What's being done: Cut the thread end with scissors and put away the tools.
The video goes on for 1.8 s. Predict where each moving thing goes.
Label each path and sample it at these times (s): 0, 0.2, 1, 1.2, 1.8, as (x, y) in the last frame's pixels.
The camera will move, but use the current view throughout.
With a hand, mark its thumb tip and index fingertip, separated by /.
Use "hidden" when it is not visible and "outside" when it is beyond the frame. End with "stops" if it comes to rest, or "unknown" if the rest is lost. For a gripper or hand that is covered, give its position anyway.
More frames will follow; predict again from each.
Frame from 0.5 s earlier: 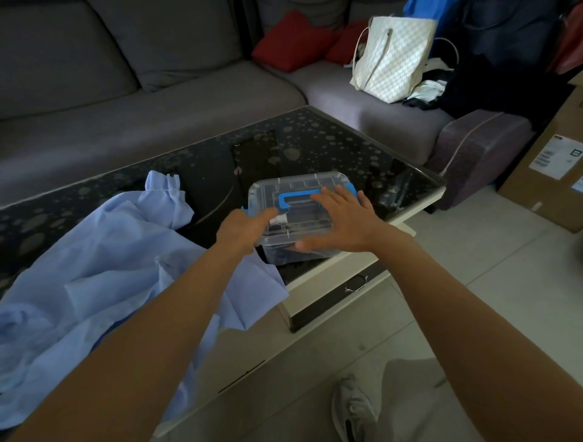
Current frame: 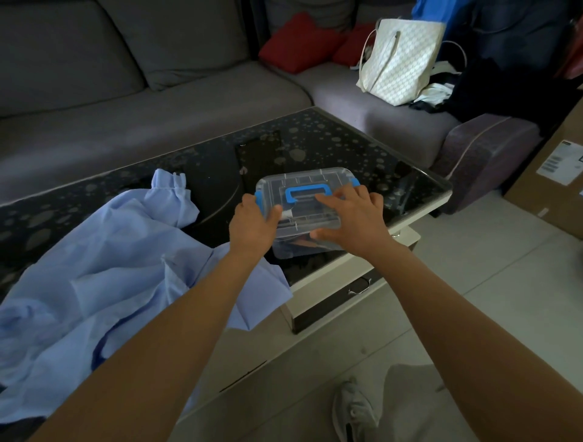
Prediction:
light blue garment: (132, 278) (132, 278) (119, 285) (81, 255) (103, 273)
left hand: (277, 203)/(256, 195) (259, 209)/(239, 196) (113, 343)/(99, 316) (64, 270)/(40, 256) (141, 315)/(97, 280)
right hand: (311, 226)/(318, 187) (282, 228)/(293, 178) (168, 288)/(171, 285) (113, 239)/(115, 217) (170, 308)/(147, 253)

